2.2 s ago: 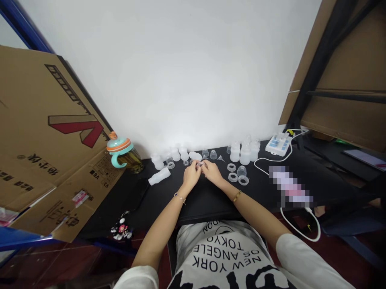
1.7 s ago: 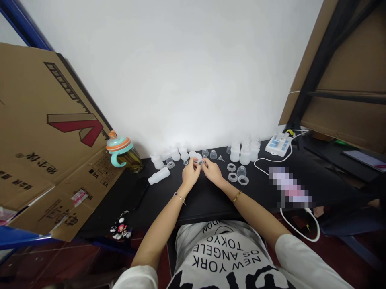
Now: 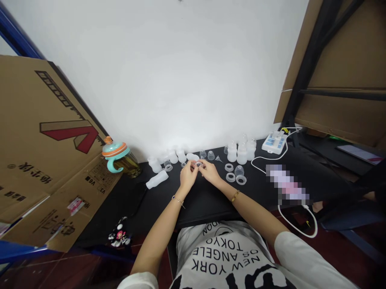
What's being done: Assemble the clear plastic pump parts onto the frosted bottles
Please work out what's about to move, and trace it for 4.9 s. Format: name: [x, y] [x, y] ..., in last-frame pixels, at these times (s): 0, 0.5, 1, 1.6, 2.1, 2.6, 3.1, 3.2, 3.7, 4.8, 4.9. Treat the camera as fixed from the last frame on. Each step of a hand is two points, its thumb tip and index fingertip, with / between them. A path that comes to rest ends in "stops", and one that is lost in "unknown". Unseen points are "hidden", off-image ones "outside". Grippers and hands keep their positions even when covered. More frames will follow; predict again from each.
left hand: [197, 166]/[197, 164] [197, 166]/[197, 165] [196, 165]/[197, 162] [196, 170]/[198, 165] [199, 172]/[200, 169] [201, 174]/[202, 172] [201, 173]/[202, 172] [201, 173]/[202, 172] [201, 173]/[202, 172] [202, 179]/[201, 180] [202, 179]/[201, 180]
right hand: [199, 166]/[196, 164] [199, 166]/[196, 164] [198, 161]/[196, 161] [198, 169]/[198, 162] [203, 168]/[202, 161] [205, 167]/[203, 161] [206, 168]/[203, 162] [206, 168]/[203, 162] [205, 163]/[200, 158] [205, 177]/[204, 180] [206, 177]/[204, 180]

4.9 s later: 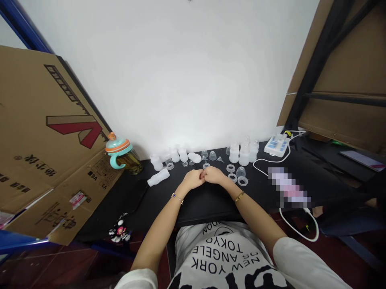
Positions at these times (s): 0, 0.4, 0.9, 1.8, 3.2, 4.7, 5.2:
frosted plastic bottle: [195, 157] [195, 157] [195, 157] [193, 155] [194, 166] stops
left hand: [203, 179]/[202, 180] [203, 178]/[202, 179] [196, 171]/[195, 169] [190, 167]/[189, 168] [197, 160]/[196, 162] [198, 165]/[191, 157] [194, 160]/[191, 156]
right hand: [207, 177]/[205, 180] [206, 176]/[205, 180] [198, 167]/[195, 168] [194, 160]/[196, 154] [191, 172]/[195, 166] [206, 161]/[205, 161] [207, 155]/[208, 157]

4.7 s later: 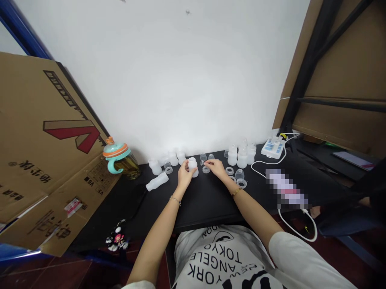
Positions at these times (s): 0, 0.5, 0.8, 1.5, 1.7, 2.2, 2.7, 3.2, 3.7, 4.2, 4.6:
left hand: [197, 168]/[190, 160] [193, 163]/[190, 159] [192, 163]/[192, 161] [193, 163]/[193, 162] [193, 164]/[192, 163] [190, 163]/[191, 162] [195, 164]/[190, 159] [197, 168]/[193, 160] [198, 171]/[196, 161] stops
right hand: [204, 164]/[204, 164] [206, 158]/[207, 160] [207, 157]/[208, 159] [207, 158]/[209, 161] [208, 158]/[210, 161] [208, 159]/[210, 159] [207, 157]/[207, 159] [206, 158]/[207, 160] [209, 154]/[212, 156] [208, 155]/[210, 156] [207, 155]/[209, 157]

